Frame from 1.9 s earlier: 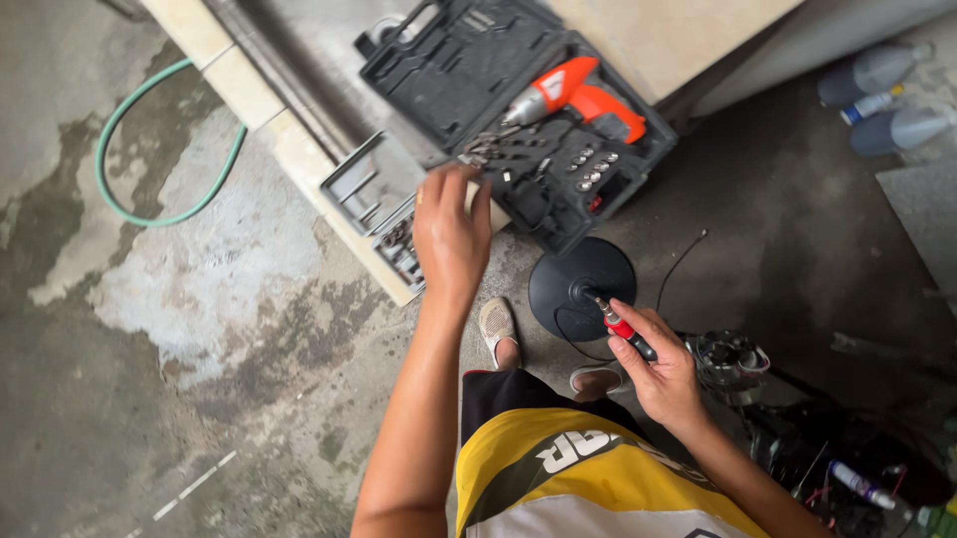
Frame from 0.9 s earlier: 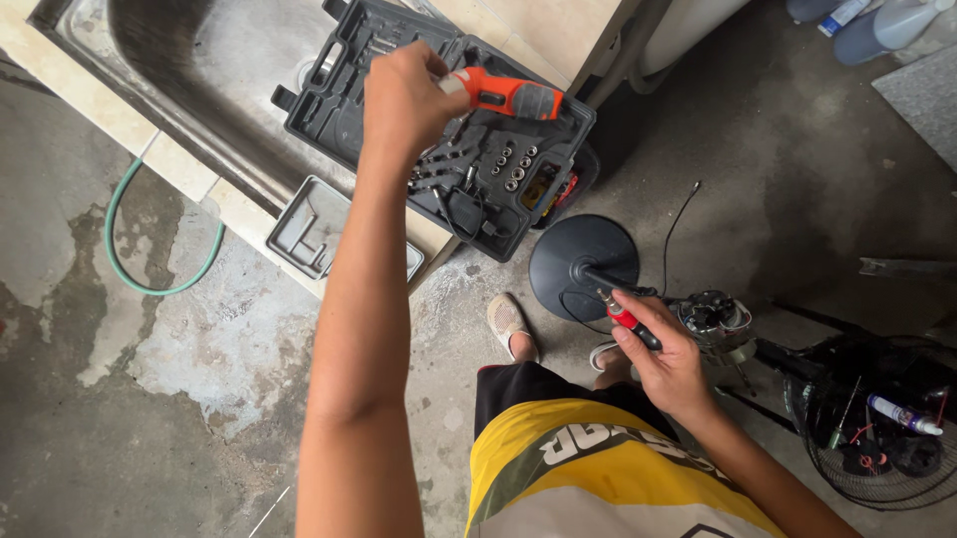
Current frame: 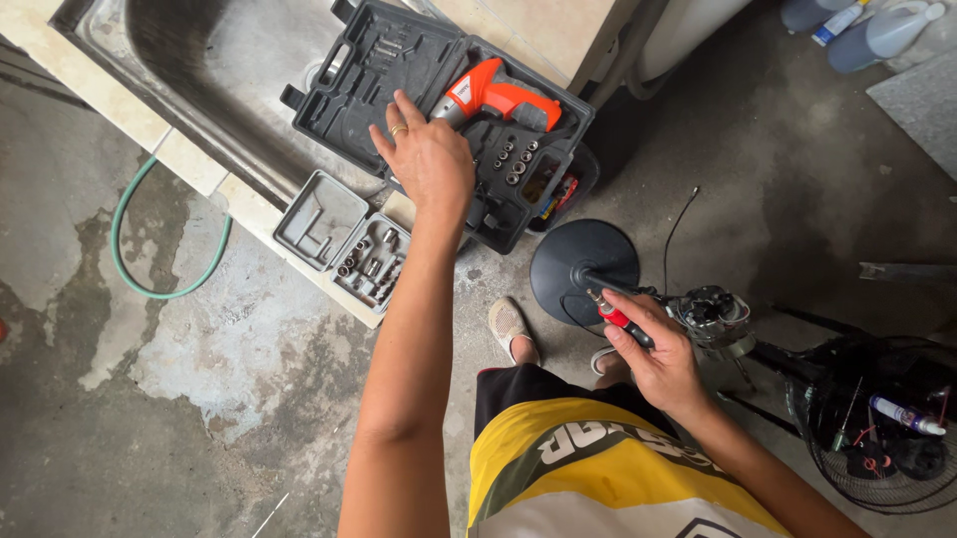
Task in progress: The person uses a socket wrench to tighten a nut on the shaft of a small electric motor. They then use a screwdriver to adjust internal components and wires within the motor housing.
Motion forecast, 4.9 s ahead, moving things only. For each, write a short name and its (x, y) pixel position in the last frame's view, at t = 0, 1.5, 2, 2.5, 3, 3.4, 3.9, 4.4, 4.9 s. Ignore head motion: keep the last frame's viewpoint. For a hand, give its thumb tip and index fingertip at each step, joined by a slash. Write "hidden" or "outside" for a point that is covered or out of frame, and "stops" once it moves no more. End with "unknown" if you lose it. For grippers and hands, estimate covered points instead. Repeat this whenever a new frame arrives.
red and black ratchet screwdriver: (621, 320) (588, 289) (646, 320) (734, 344) (854, 392) (869, 406) (858, 338) (779, 304) (745, 305)
metal screwdriver bit: hidden hidden hidden (700, 289) (828, 336) (860, 354) (885, 295) (794, 263) (770, 264)
pedestal fan stand with exposed motor: (707, 317) (707, 317) (707, 317) (707, 317) (707, 317) (707, 317) (707, 317) (707, 317) (674, 273)
black plastic stool: hidden hidden hidden hidden (853, 461) (853, 461) (621, 476) (657, 398) hidden
left hand: (450, 138)/(438, 138) (450, 174)/(445, 163) (524, 202)/(525, 196) (693, 294)/(708, 288) (836, 333)/(846, 332) (867, 345)/(860, 332) (627, 454)/(611, 447) (638, 365)/(619, 351) (710, 295)/(659, 264)
right hand: (609, 333)/(604, 295) (587, 294)/(576, 259) (645, 329)/(638, 287) (742, 352)/(721, 310) (868, 384)/(825, 349) (892, 403)/(852, 358) (870, 347)/(877, 312) (783, 314)/(796, 281) (751, 316)/(762, 270)

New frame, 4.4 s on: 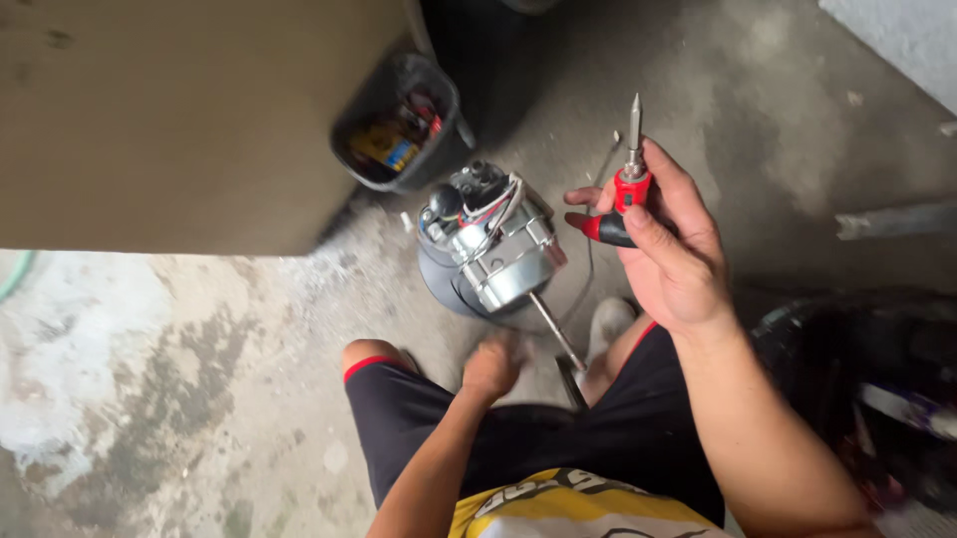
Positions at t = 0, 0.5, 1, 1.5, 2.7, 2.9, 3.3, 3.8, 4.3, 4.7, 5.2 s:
red and black ratchet screwdriver: (627, 202) (562, 206) (454, 358) (546, 337) (509, 335) (506, 316) (465, 293) (453, 250) (446, 264) (447, 263) (448, 283)
metal screwdriver bit: (636, 120) (576, 112) (563, 194) (551, 266) (465, 270) (451, 251) (402, 234) (378, 193) (376, 208) (373, 211) (382, 221)
pedestal fan stand with exposed motor: (490, 236) (446, 179) (439, 235) (452, 126) (412, 134) (399, 117) (391, 131) (388, 141) (395, 146) (404, 142) (414, 144)
black plastic stool: (556, 389) hidden hidden hidden hidden hidden hidden hidden hidden (470, 456) (470, 456)
left hand: (532, 348)/(514, 331) (485, 188)/(430, 157) (402, 258)/(452, 196) (463, 192)/(396, 64) (388, 191)/(303, 142) (346, 173)/(275, 127) (366, 186)/(275, 107) (375, 176)/(332, 96) (351, 200)/(343, 106) (319, 129)/(341, 81) (308, 131)/(347, 107)
right hand: (635, 218)/(645, 152) (569, 221)/(580, 137) (463, 376)/(467, 301) (547, 350)/(561, 286) (507, 345)/(510, 297) (507, 322)/(511, 283) (462, 296)/(463, 261) (464, 228)/(441, 228) (424, 270)/(440, 235) (453, 270)/(452, 233) (433, 287)/(438, 257)

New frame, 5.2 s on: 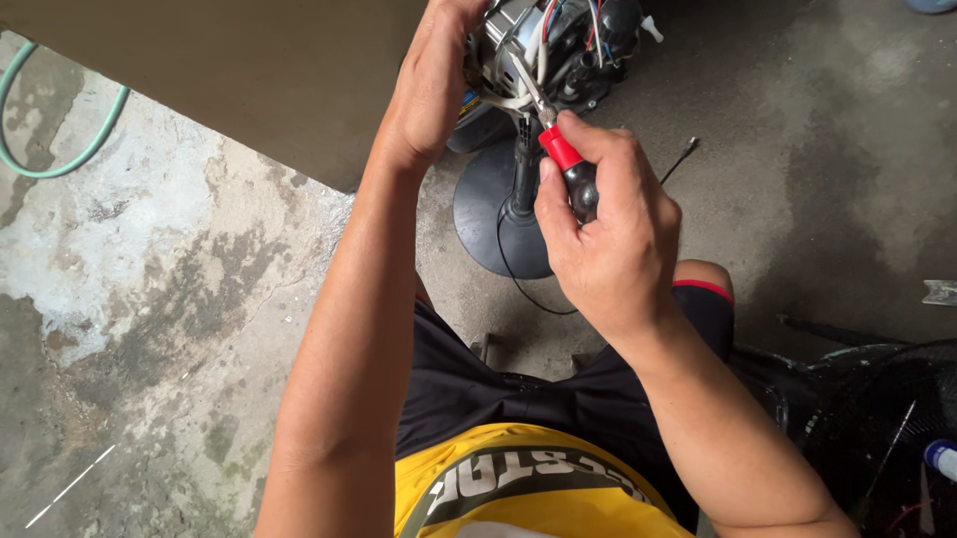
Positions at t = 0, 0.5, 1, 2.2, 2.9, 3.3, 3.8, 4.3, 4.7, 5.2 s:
red and black ratchet screwdriver: (567, 160) (555, 162) (553, 161) (549, 118) (484, 315) (482, 316) (370, 240) (365, 204) outside hidden
metal screwdriver bit: (525, 75) (513, 82) (502, 75) (501, 52) (449, 251) (195, 139) hidden hidden hidden hidden
pedestal fan stand with exposed motor: (546, 54) (543, 52) (541, 48) (542, 28) (443, 45) stops
left hand: (457, 10)/(493, 4) outside outside outside (420, 234)/(446, 221) (175, 140)/(184, 126) outside outside (259, 169)/(261, 154) (336, 263)/(339, 245)
right hand: (547, 166)/(569, 122) (524, 168)/(542, 126) (519, 159)/(536, 123) (553, 125)/(513, 91) (464, 306)/(458, 259) (460, 315)/(460, 264) (349, 245)/(339, 189) (344, 218)/(344, 145) outside outside

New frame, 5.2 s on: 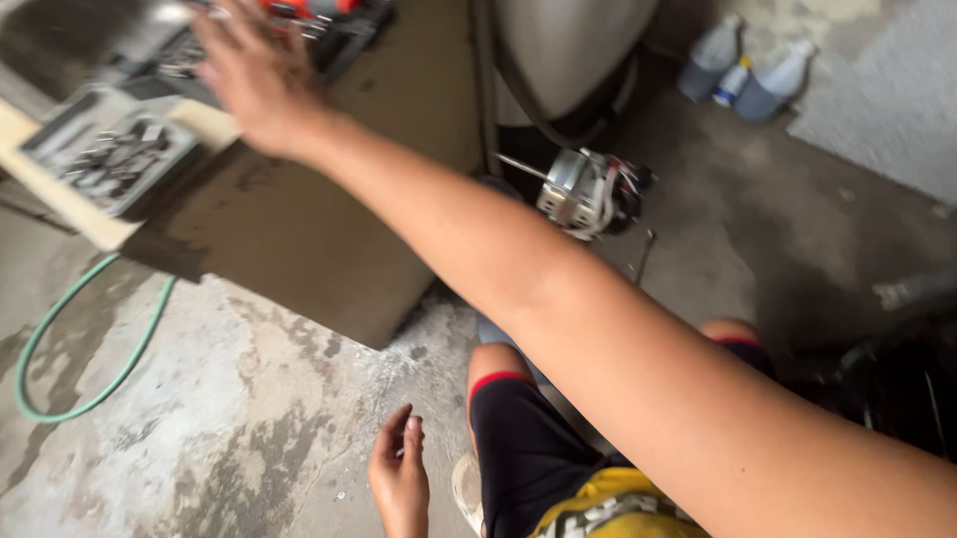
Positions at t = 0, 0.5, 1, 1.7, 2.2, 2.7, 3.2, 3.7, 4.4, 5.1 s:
pedestal fan stand with exposed motor: (589, 194) (589, 194) (584, 217) (504, 220) (508, 228) (505, 215) (561, 221) (607, 217) (623, 223) (639, 227)
left hand: (415, 423)/(409, 408) (534, 323)/(501, 266) (552, 270)/(541, 238) (488, 272)/(493, 233) (491, 274)/(510, 236) (497, 266)/(501, 231) (586, 272)/(531, 236) (622, 287)/(566, 266) (607, 287)/(564, 256) (638, 290)/(554, 239)
right hand: (204, 69)/(190, 6) (626, 366)/(628, 349) (694, 388)/(696, 367) (682, 240)/(677, 204) (579, 259)/(586, 201) (587, 252)/(603, 188) (581, 307)/(577, 247) (601, 299)/(588, 289) (683, 288)/(675, 268) (681, 306)/(700, 315)

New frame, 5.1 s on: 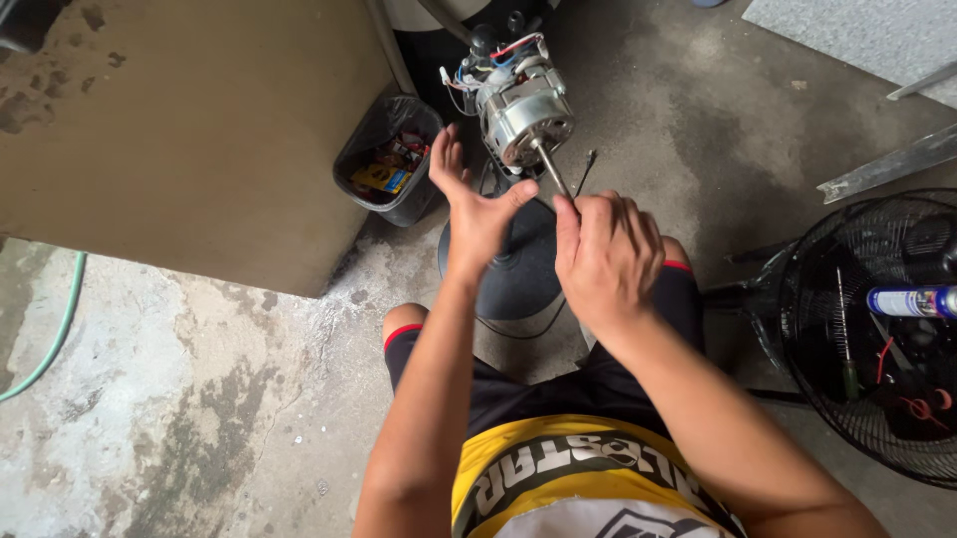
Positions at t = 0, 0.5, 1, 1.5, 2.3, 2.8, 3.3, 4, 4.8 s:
pedestal fan stand with exposed motor: (519, 108) (524, 122) (530, 129) (528, 142) (530, 142) (531, 138) (538, 145) (529, 136) (541, 133)
left hand: (539, 188)/(446, 132) (555, 189)/(465, 143) (541, 202)/(442, 152) (543, 242)/(574, 242) (525, 234)/(542, 224) (551, 218)/(579, 215) (565, 231)/(569, 232) (511, 215)/(463, 184) (540, 187)/(502, 164)
right hand: (558, 199)/(579, 208) (587, 193)/(599, 217) (570, 223)/(596, 237) (580, 230)/(587, 258) (594, 225)/(601, 246) (572, 232)/(581, 248) (576, 208)/(572, 219) (565, 208)/(590, 228) (607, 200)/(589, 224)

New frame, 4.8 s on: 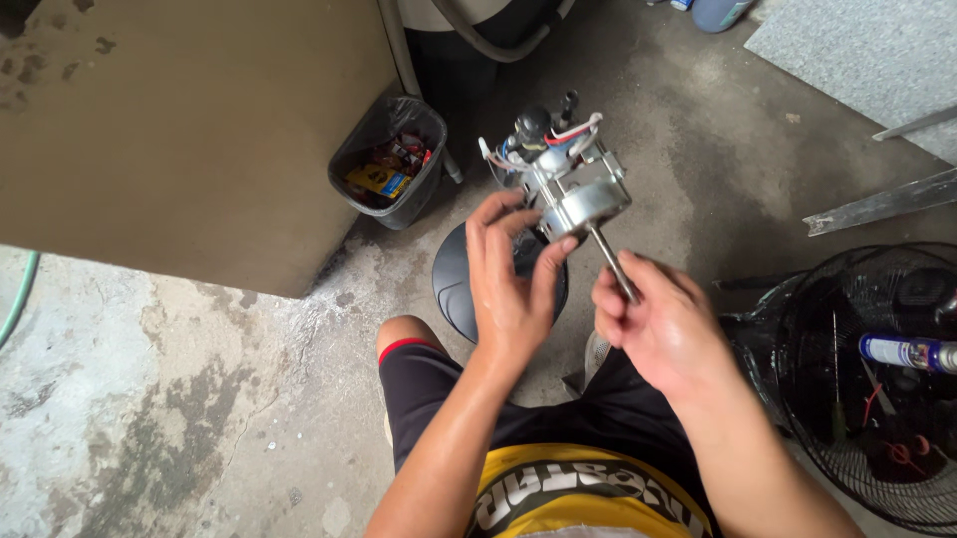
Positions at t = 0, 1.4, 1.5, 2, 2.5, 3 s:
pedestal fan stand with exposed motor: (568, 182) (583, 200) (581, 181) (551, 152) (546, 180) (550, 183)
left hand: (569, 241)/(533, 216) (595, 262)/(545, 235) (588, 238)/(538, 214) (550, 195)/(512, 193) (522, 162)/(501, 168) (526, 242)/(477, 206)
right hand: (630, 254)/(610, 277) (683, 272)/(651, 266) (640, 235)/(630, 234) (584, 172)/(604, 174) (611, 169)/(575, 217) (610, 183)/(605, 221)

